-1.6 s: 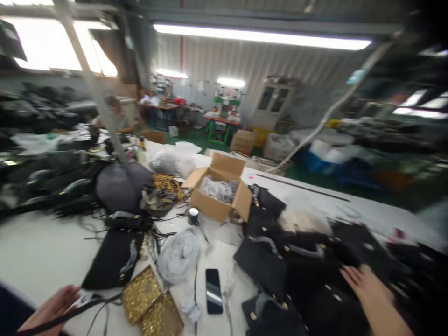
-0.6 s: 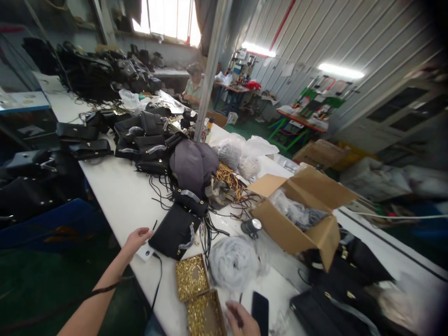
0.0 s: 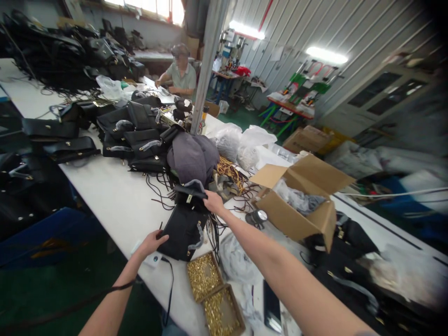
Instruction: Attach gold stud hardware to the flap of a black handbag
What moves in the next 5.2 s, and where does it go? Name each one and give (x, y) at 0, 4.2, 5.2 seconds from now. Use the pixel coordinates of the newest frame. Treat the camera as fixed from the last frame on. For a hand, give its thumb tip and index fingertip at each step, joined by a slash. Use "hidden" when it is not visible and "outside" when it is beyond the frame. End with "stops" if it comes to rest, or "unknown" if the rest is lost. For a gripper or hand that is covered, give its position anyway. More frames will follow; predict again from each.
black flap handbag with gold zipper: (182, 233) hidden outside

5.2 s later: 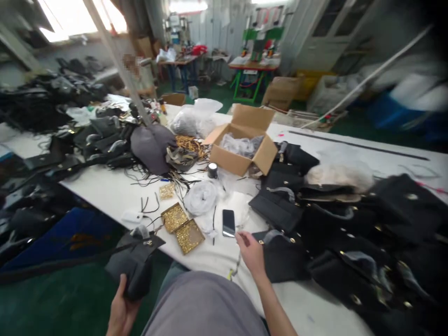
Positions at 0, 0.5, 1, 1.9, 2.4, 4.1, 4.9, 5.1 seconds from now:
black flap handbag with gold zipper: (133, 264) (130, 283) (153, 280) (216, 238) (215, 241) hidden hidden (231, 268)
left hand: (126, 276)/(131, 271) (137, 295)/(151, 286) (163, 289)/(166, 289) (181, 229)/(196, 244) (203, 229)/(203, 222) unknown
right hand: (237, 238)/(236, 238) (143, 280)/(148, 262) (161, 264)/(157, 271) (230, 256)/(213, 247) (246, 258)/(230, 243) unknown

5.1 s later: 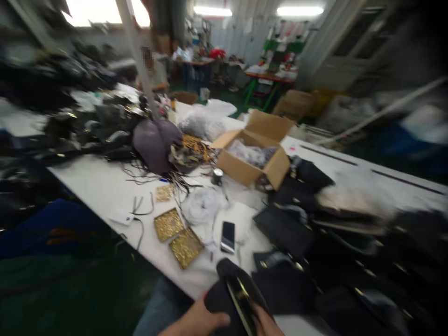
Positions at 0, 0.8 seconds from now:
black flap handbag with gold zipper: (234, 299) (235, 284)
left hand: (232, 319)/(229, 291) (227, 289)/(223, 276)
right hand: (253, 312)/(243, 297) (254, 302)/(253, 295)

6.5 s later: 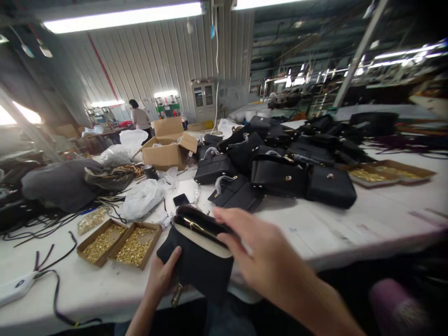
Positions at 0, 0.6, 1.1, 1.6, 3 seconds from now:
black flap handbag with gold zipper: (198, 254) (202, 265) (197, 286) (200, 277) (191, 284)
left hand: (179, 248)/(180, 245) (173, 267)/(180, 269) (157, 277)/(141, 258) (170, 254)/(169, 237) (165, 248)/(174, 240)

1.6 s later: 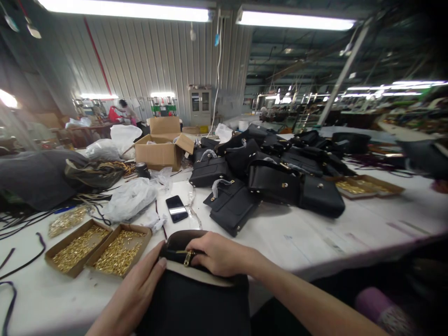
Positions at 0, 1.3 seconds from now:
black flap handbag with gold zipper: (199, 289) (189, 298)
right hand: (192, 262)/(187, 259) (177, 263)/(185, 267)

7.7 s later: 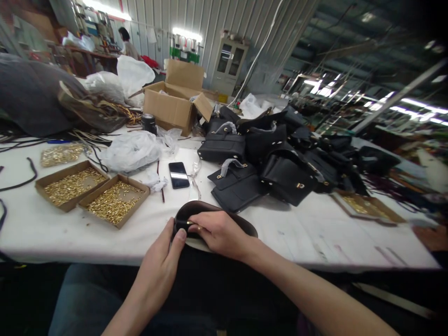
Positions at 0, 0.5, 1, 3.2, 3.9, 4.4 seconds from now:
black flap handbag with gold zipper: (210, 261) (209, 266) (214, 267) (214, 270) hidden hidden
right hand: (193, 229)/(190, 232) (183, 226)/(178, 227) (181, 229)/(179, 229) (196, 232)/(197, 220) (172, 183)/(170, 186) (122, 217)/(124, 208)

